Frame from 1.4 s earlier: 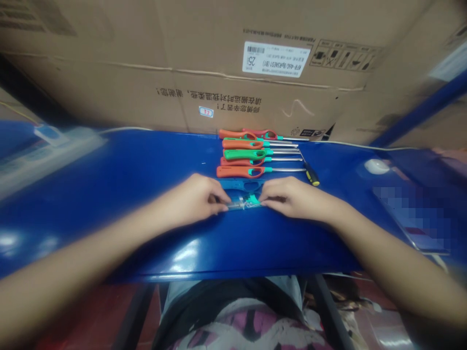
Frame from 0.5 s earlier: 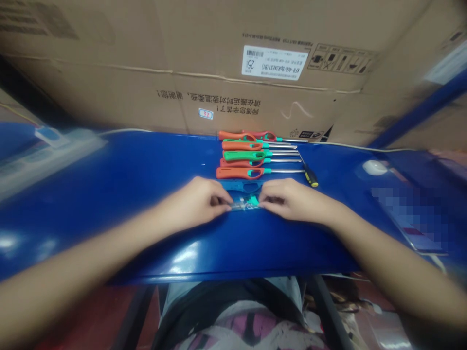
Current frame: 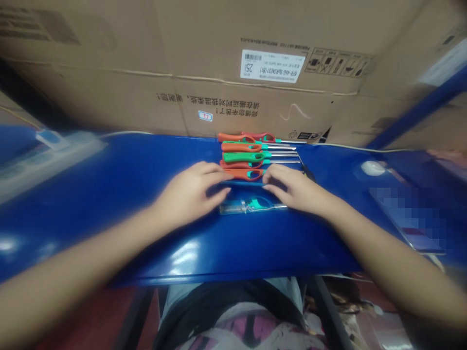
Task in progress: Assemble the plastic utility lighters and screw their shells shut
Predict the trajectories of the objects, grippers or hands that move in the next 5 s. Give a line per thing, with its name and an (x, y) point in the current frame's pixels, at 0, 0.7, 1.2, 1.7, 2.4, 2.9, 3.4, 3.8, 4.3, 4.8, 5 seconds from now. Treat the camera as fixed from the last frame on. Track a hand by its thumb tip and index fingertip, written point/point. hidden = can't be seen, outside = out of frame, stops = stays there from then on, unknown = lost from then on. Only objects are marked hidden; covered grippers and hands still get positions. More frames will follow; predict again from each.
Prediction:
blue utility lighter body with metal nozzle: (248, 206) (248, 209) (246, 208) (247, 209) (246, 196) (246, 199) (247, 191) (248, 186) (246, 195) stops
blue plastic lighter shell half: (244, 185) (244, 202) (244, 204) (244, 205) (244, 192) (244, 196) (246, 188) (246, 183) (245, 193) stops
left hand: (228, 190)/(236, 180) (234, 214)/(239, 197) (231, 215)/(235, 203) (231, 216)/(234, 205) (237, 201)/(233, 199) (238, 209)/(235, 200) (232, 201)/(230, 192) (230, 194)/(229, 186) (232, 203)/(231, 198) (238, 192)/(231, 203) (236, 201)/(226, 209)
right hand: (266, 186)/(265, 188) (260, 211)/(252, 198) (260, 212)/(250, 199) (260, 214)/(251, 200) (261, 195)/(256, 194) (259, 204)/(252, 196) (267, 191)/(266, 186) (269, 185)/(266, 172) (263, 195)/(260, 189) (266, 192)/(262, 190) (266, 194)/(260, 194)

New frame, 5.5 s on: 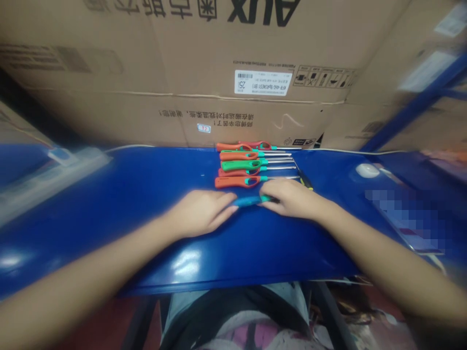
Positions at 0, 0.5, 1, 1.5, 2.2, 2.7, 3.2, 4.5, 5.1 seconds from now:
blue utility lighter body with metal nozzle: (247, 202) (250, 209) (245, 216) (258, 214) (260, 208) (261, 208) (259, 207) (253, 211) (250, 211)
blue plastic lighter shell half: (246, 200) (247, 209) (242, 214) (255, 213) (258, 207) (259, 207) (257, 206) (251, 209) (248, 210)
black and yellow screwdriver: (305, 181) (303, 172) (226, 183) (232, 167) (273, 176) (275, 178) (276, 185) (270, 195) (266, 196)
left hand: (234, 210)/(233, 203) (228, 219)/(234, 207) (231, 225)/(237, 216) (239, 228)/(243, 211) (246, 220)/(248, 214) (246, 222)/(246, 219) (248, 226)/(247, 224) (249, 231)/(250, 231) (249, 230)/(250, 230)
right hand: (261, 203)/(265, 203) (304, 180)/(301, 170) (237, 183)/(228, 179) (247, 162)/(242, 165) (288, 144)/(277, 167) (291, 147)/(278, 171) (282, 160)/(279, 177) (262, 206)/(268, 176) (253, 219)/(269, 178)

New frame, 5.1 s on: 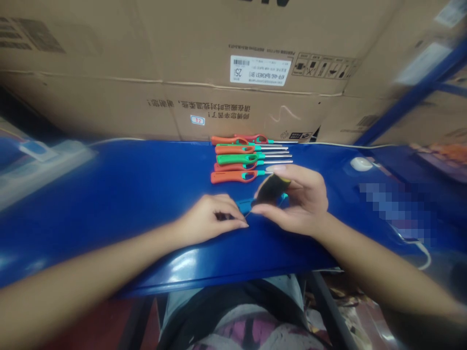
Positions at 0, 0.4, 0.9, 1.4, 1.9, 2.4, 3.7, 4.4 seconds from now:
black and yellow screwdriver: (269, 191) (278, 174) (275, 178) (268, 178) (263, 181) (265, 180) (251, 171) (254, 178)
left hand: (247, 226)/(248, 225) (247, 225)/(248, 209) (245, 219)/(244, 218) (241, 219)/(247, 197) (242, 217)/(247, 201) (242, 218)/(248, 201) stops
right hand: (252, 214)/(270, 171) (263, 191)/(290, 144) (265, 192)/(287, 145) (258, 196)/(278, 159) (252, 197)/(268, 164) (253, 195)/(268, 162) (246, 173)/(237, 154) (256, 180)/(238, 156)

